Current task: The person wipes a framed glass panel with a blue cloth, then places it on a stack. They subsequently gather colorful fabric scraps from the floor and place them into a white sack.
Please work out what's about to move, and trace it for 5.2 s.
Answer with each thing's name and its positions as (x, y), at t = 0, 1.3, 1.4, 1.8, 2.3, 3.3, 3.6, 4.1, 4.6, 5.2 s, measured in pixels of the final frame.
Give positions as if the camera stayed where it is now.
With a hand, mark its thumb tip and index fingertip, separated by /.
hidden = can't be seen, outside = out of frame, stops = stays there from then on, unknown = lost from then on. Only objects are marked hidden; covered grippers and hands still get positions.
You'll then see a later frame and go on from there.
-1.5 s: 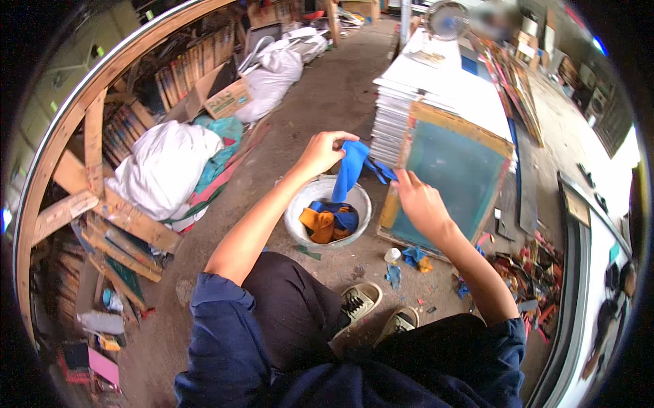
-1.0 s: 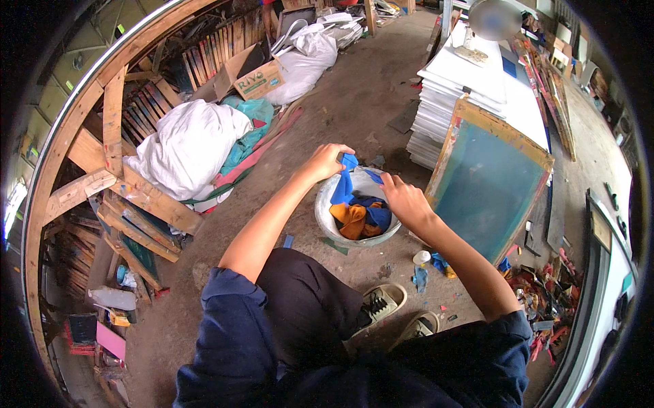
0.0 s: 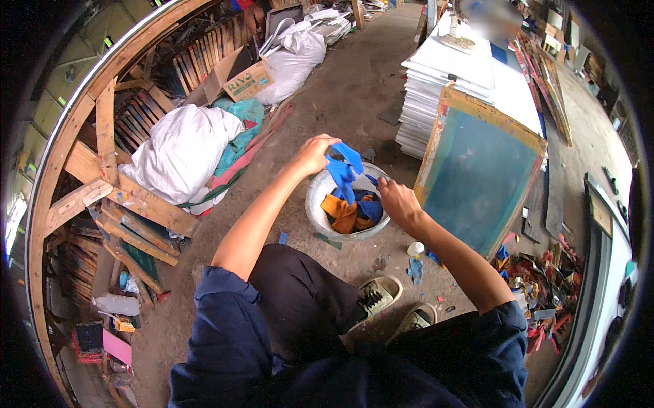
royal blue cloth: (343, 168) (343, 159) (346, 157) (356, 151) (363, 160) (340, 192) (402, 183) (503, 218) (475, 208) (451, 211)
blue-handled scissors: (374, 181) (392, 170) (390, 167) (382, 170) (374, 181) (379, 202) (380, 197) (381, 188) stops
left hand: (326, 161)/(343, 142) (349, 154)/(346, 126) (348, 156)/(347, 127) (353, 164)/(358, 123) (354, 175)/(367, 134) (346, 181)/(352, 157) (410, 175)/(415, 161) (432, 181)/(434, 166) (439, 190)/(418, 162) (442, 191)/(420, 162)
right hand: (379, 193)/(385, 183) (402, 183)/(407, 181) (399, 181)/(404, 178) (393, 184)/(396, 173) (382, 189)/(386, 184) (375, 205)/(382, 187) (400, 191)/(407, 176) (502, 221)/(506, 217) (466, 219)/(485, 204) (445, 228)/(451, 207)

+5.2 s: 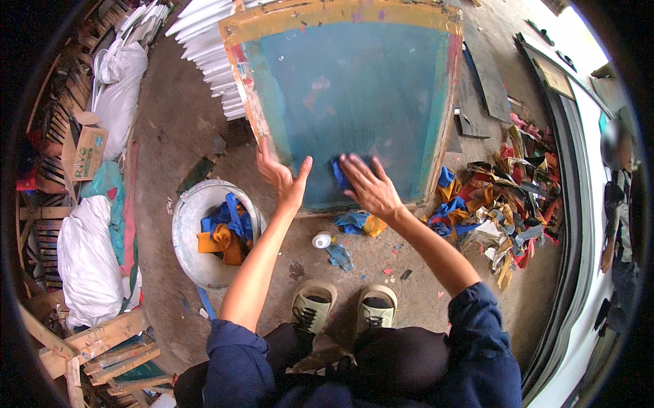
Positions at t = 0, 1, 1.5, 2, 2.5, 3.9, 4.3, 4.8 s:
wooden-framed blue-green screen panel: (345, 107) (353, 108) (351, 117) stops
royal blue cloth: (342, 171) (372, 194) (396, 217) (394, 223) stops
small white bottle: (322, 240) (322, 240) (322, 240) (322, 240) (330, 217) (335, 224) (322, 240) (325, 240)
small light blue rag: (353, 219) (353, 219) (353, 219) (353, 219) (374, 211) (368, 207) (396, 151) (367, 176)
left hand: (313, 159)/(262, 140) (322, 177)/(270, 139) (322, 176)/(270, 144) (333, 245)/(307, 220) (335, 226)/(323, 212) (341, 229)/(334, 214) (332, 238)/(325, 222) (306, 194)/(285, 172)
right hand: (346, 195)/(339, 166) (381, 212)/(369, 195) (398, 230)/(397, 210) (362, 222)/(361, 213) (378, 215)/(374, 204) (375, 203)/(373, 193) (403, 168)/(408, 153) (384, 200)/(375, 177)

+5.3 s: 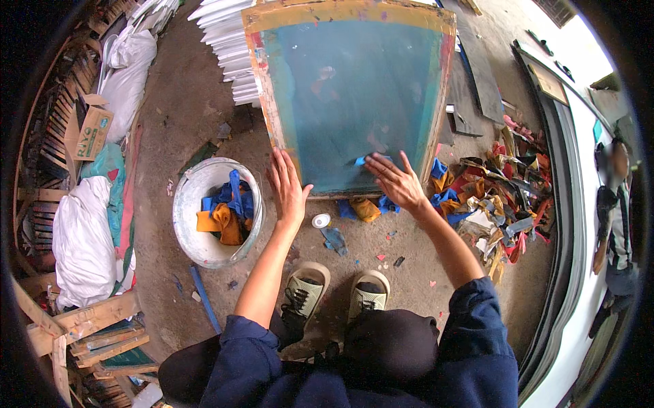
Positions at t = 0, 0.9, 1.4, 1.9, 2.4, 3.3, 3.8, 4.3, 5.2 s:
royal blue cloth: (388, 204) (388, 204) (388, 204) (388, 204) (388, 204) (407, 164) (402, 128) (363, 142) (399, 145)
small light blue rag: (362, 161) (334, 167) (370, 125) (370, 167) (372, 165) (358, 203) stops
left hand: (312, 186)/(284, 152) (318, 186)/(288, 153) (317, 186)/(287, 153) (327, 191)/(288, 153) stops
right hand: (379, 182)/(369, 162) (361, 183)/(346, 169) (391, 148)/(381, 128) (390, 186)/(379, 170) (386, 188)/(379, 167) (416, 168)/(416, 163) (389, 158)/(381, 136) (378, 160)/(359, 151) (397, 168)/(387, 149)

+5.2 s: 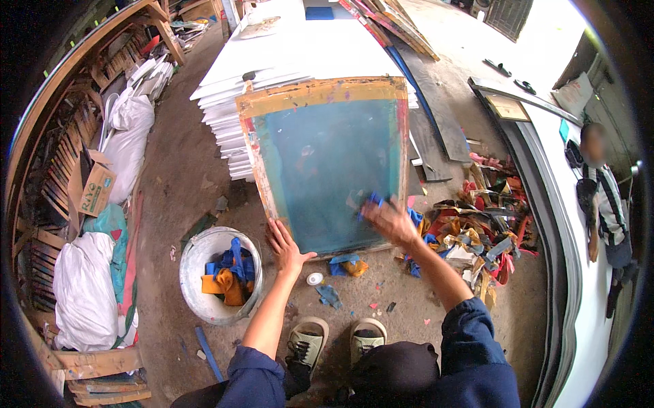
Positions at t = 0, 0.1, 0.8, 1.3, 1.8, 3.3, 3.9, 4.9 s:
wooden-framed blue-green screen panel: (329, 168) (329, 168) (341, 165) (337, 167) (338, 163) (322, 174) (359, 109) (312, 110)
royal blue cloth: (372, 204) (389, 139) (325, 224) (345, 216) (315, 238) (373, 277) stops
left hand: (317, 254)/(276, 223) (316, 255)/(276, 223) (305, 251)/(283, 220) (304, 252)/(282, 221) (302, 253)/(280, 221) (274, 211)/(257, 210) (251, 144)/(250, 142) (208, 150)/(215, 160)
right hand: (376, 225)/(364, 209) (377, 166)/(376, 142) (346, 227)/(329, 220) (361, 223)/(343, 220) (335, 242)/(316, 244) (408, 213)/(412, 201) (448, 136)/(441, 138) (394, 247)/(389, 232)

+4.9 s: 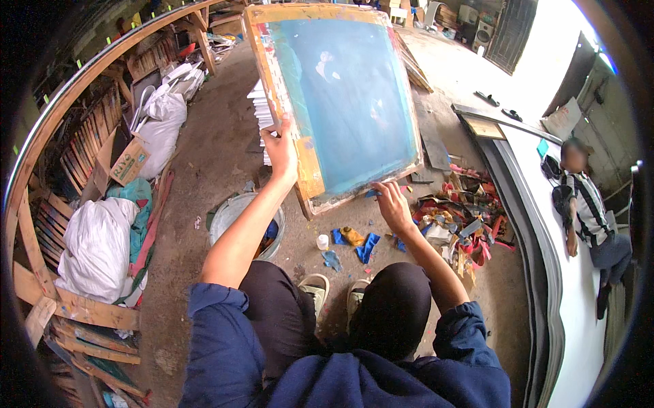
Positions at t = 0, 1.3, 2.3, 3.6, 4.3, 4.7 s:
wooden-framed blue-green screen panel: (337, 107) outside hidden (480, 10) (449, 1) outside
left hand: (284, 116)/(279, 127) (356, 2)/(359, 16) outside outside/(427, 3) outside outside
right hand: (381, 198)/(377, 183) outside/(409, 1) unknown

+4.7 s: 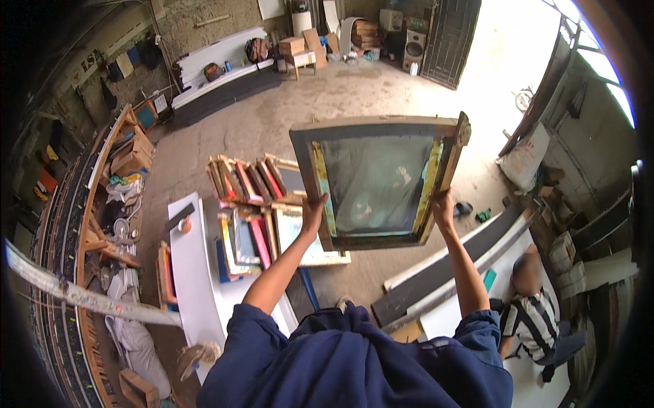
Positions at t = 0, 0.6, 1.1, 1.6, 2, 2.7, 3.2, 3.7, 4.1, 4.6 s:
wooden-framed blue-green screen panel: (376, 184) (363, 133) (319, 136) (337, 209) (325, 234) (317, 237) (317, 235) (317, 235) (317, 235) hidden
left hand: (327, 192)/(318, 192) (328, 145)/(323, 155) (308, 159)/(307, 171) (348, 234)/(351, 244) (336, 256)/(339, 263) (327, 255)/(323, 266) (361, 226)/(356, 239) (412, 214)/(413, 223) (433, 209)/(435, 215) (430, 142)/(431, 143)
right hand: (433, 193)/(440, 186) (407, 129)/(410, 126) (345, 114)/(342, 107) (335, 179)/(327, 174) (327, 206)/(320, 200) (317, 210)/(311, 203) (342, 197)/(338, 197) (353, 159)/(353, 158) (351, 194)/(348, 195) (410, 223)/(408, 226)

